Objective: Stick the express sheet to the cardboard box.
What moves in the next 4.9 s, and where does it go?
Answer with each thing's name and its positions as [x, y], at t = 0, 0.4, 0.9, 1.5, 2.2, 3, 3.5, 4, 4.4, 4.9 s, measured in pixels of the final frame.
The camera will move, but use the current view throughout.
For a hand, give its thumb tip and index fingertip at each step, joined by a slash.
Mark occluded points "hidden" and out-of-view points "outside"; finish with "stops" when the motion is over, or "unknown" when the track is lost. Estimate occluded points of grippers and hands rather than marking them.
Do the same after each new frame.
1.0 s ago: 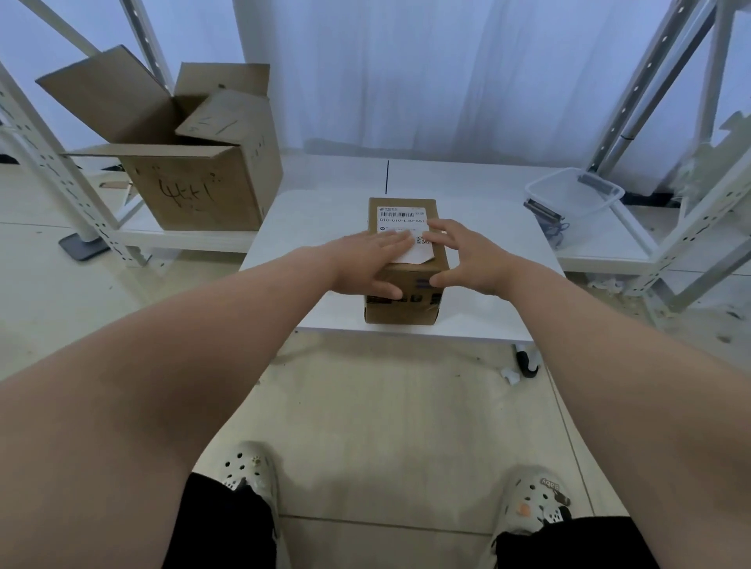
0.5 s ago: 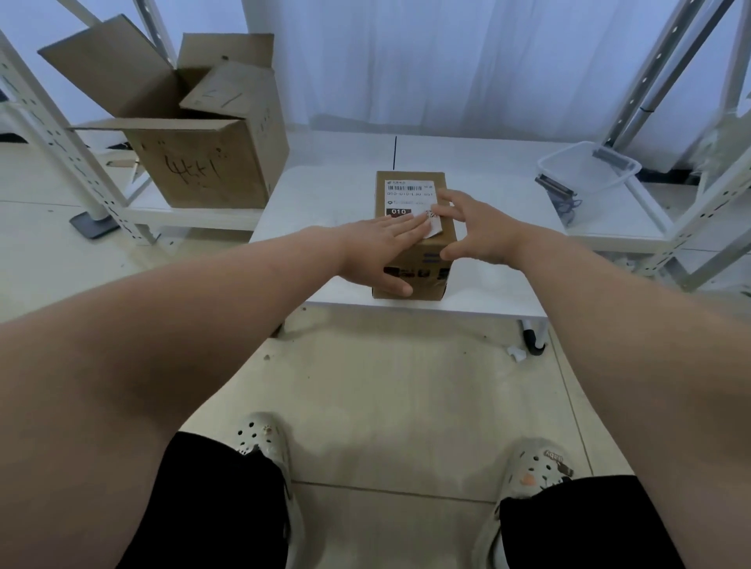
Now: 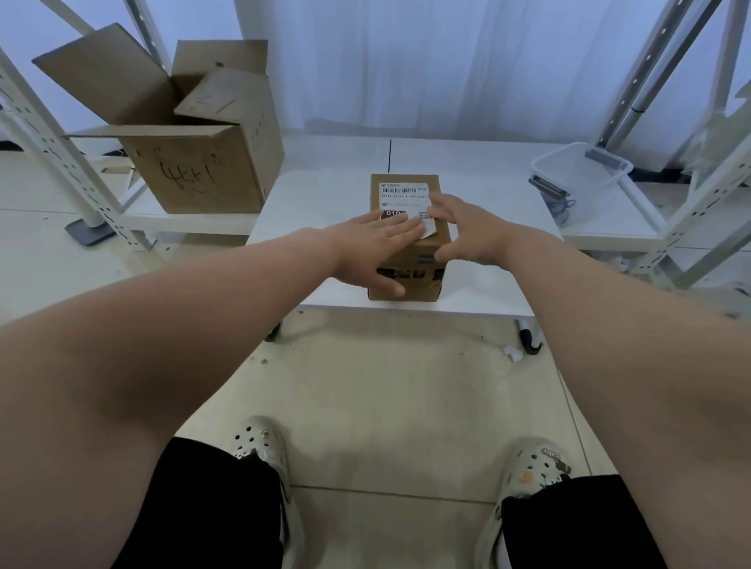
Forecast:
left hand: [405, 287]/[423, 218] [419, 279]/[433, 209] [396, 275]/[403, 208] [404, 217]/[403, 193] [408, 205]/[396, 178] [362, 262]/[376, 205] [373, 207]/[380, 190] [395, 184]/[395, 169] [388, 195]/[382, 178] [388, 199]/[372, 212]
right hand: [438, 258]/[432, 195] [449, 255]/[437, 195] [440, 251]/[433, 196] [430, 215]/[420, 217] [410, 209]/[418, 217] [363, 239]/[407, 208] [388, 207]/[394, 182] [415, 183]/[423, 158] [412, 197]/[426, 178] [412, 202]/[420, 216]

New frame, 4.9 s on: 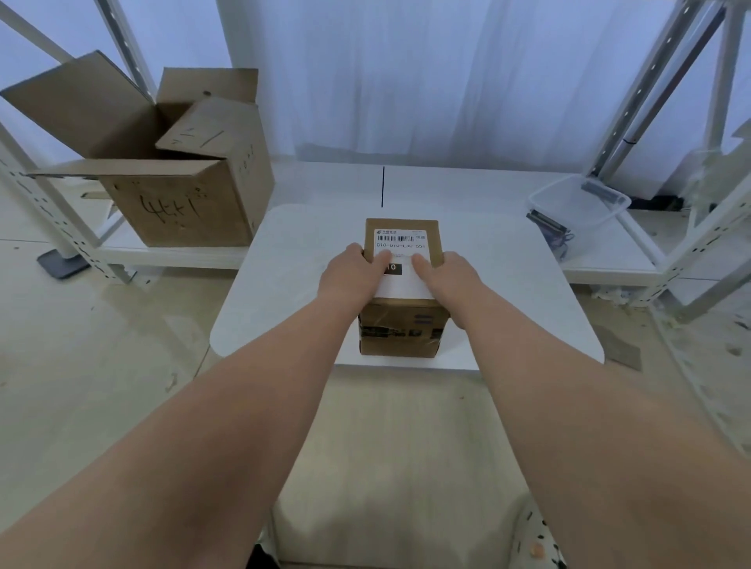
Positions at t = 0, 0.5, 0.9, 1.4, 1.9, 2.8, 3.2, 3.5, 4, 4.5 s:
small cardboard box with shipping label: [401, 287] [403, 289] [404, 288] [405, 289] [407, 289] [407, 287] [407, 287] [408, 286] [413, 250] [415, 256]
left hand: [386, 250]/[368, 261] [399, 270]/[393, 271] [384, 269]/[389, 263] [395, 296]/[397, 275] [375, 297]/[393, 287] [405, 286]/[396, 280] [384, 287]/[394, 285] [386, 271]/[396, 277] [390, 231]/[387, 240] [369, 235]/[374, 240]
right hand: [411, 254]/[419, 265] [395, 278]/[406, 278] [423, 278]/[417, 273] [412, 291]/[411, 282] [440, 304]/[418, 288] [434, 301]/[415, 282] [438, 300]/[418, 285] [415, 279]/[416, 277] [444, 246]/[436, 241] [451, 239]/[456, 228]

